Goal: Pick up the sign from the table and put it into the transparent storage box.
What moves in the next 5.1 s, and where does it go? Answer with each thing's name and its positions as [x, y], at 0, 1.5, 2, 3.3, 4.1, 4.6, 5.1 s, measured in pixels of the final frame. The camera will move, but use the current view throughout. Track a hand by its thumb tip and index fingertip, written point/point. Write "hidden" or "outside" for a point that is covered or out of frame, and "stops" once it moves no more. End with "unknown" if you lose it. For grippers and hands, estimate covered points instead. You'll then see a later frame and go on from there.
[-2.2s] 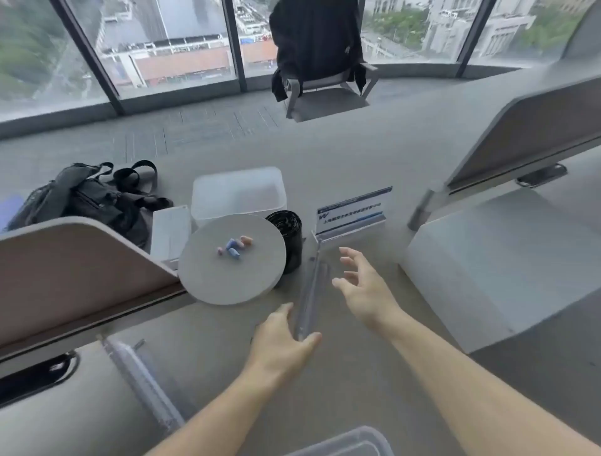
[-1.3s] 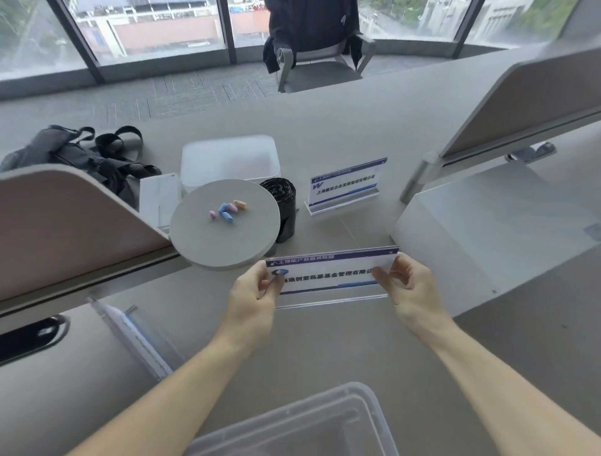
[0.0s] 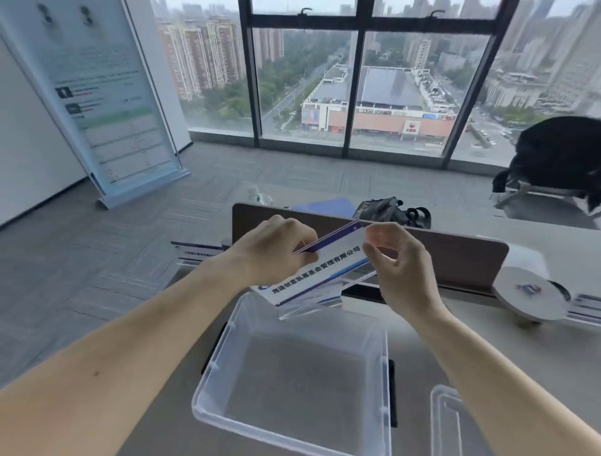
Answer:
acrylic name sign with blue round logo: [317, 270] [247, 336] hidden hidden hidden hidden hidden
acrylic name sign with W logo: [586, 309] [586, 309] [586, 309] [586, 309] [586, 309] outside [581, 353]
left hand: [318, 255]/[312, 259] [239, 366]/[238, 341] [261, 326]/[253, 301] outside outside/[563, 289] [587, 300]/[566, 302] [566, 339]/[551, 336]
right hand: [362, 244]/[362, 232] [248, 367]/[253, 361] [275, 327]/[283, 321] outside outside outside outside

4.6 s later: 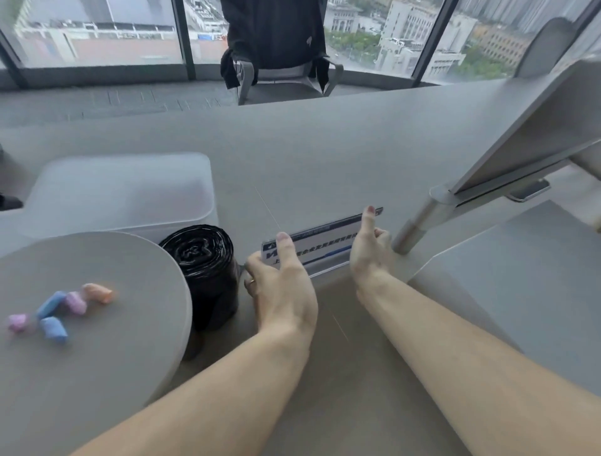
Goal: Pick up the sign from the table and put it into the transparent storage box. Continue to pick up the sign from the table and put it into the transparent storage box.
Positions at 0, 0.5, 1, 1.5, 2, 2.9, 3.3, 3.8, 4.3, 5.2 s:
acrylic name sign with W logo: [321, 244] [293, 370] hidden hidden hidden hidden hidden hidden hidden hidden
left hand: [275, 233]/[260, 244] [242, 379]/[224, 374] unknown
right hand: [375, 208]/[364, 230] [373, 325]/[359, 333] unknown

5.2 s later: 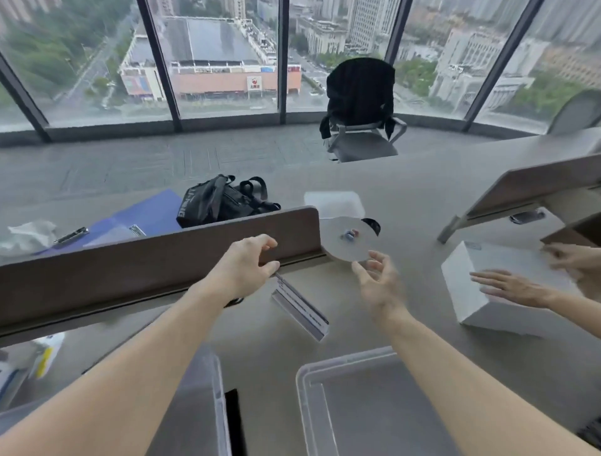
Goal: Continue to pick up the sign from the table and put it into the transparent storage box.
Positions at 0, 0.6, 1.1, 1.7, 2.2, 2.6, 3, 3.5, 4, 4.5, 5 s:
acrylic name sign with square blue logo: [300, 308] [301, 311] [303, 309] [226, 259] [35, 365] outside outside outside outside outside outside
left hand: [277, 263]/[276, 244] [268, 299]/[284, 290] [279, 296]/[279, 293] [170, 248]/[146, 215] outside outside outside outside outside outside [25, 336]/[23, 324]
right hand: [353, 262]/[367, 253] [313, 325]/[318, 306] [334, 311]/[333, 310] [264, 238]/[264, 232] [51, 327]/[120, 285] outside outside outside outside/[116, 454] [54, 319]/[70, 294] [111, 308]/[124, 296]

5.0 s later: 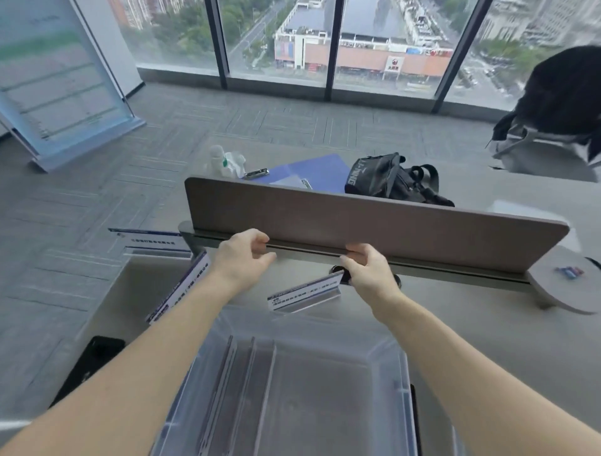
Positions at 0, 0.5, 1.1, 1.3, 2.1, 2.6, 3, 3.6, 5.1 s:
acrylic name sign with dark logo: [305, 292] [309, 292] [315, 270] [333, 239] [322, 421] [294, 408] [287, 403] stops
left hand: [274, 253]/[268, 242] [277, 291]/[280, 298] [292, 263]/[303, 262] [315, 230]/[322, 233] [312, 399]/[312, 421] [295, 399]/[286, 420] [293, 395]/[283, 403] [252, 357]/[251, 355] [127, 286]/[139, 286]
right hand: [338, 257]/[343, 248] [336, 285]/[345, 270] [334, 266]/[334, 264] [378, 229]/[396, 202] [349, 412]/[338, 410] [307, 407]/[297, 412] [299, 411]/[290, 411] [321, 374]/[324, 348] [191, 272]/[207, 249]

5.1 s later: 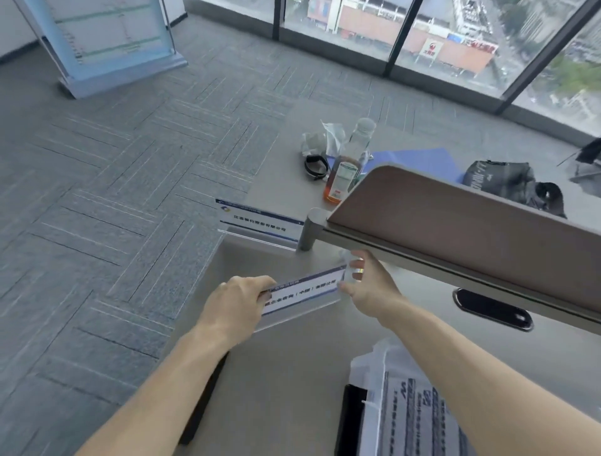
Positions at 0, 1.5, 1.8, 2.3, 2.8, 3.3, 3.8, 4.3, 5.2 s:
acrylic name sign with purple border and long text: [300, 294] outside outside outside outside outside outside stops
acrylic name sign with colorful logo: [260, 225] [260, 225] [260, 225] [260, 225] [260, 225] [260, 225] [260, 225] [260, 225] [243, 232]
left hand: [267, 289]/[276, 289] outside outside outside/[486, 452] outside/[475, 447] outside [500, 390]/[490, 378] [219, 227]/[224, 224] [208, 225]/[210, 229]
right hand: [338, 282]/[350, 253] outside outside outside outside outside outside [349, 284]/[351, 268] [281, 244]/[289, 242]

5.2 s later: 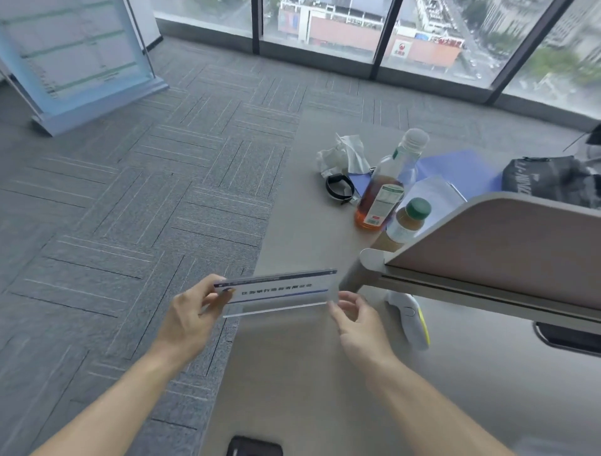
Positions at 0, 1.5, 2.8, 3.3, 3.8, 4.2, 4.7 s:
acrylic name sign with colorful logo: [278, 291] hidden outside outside outside outside outside

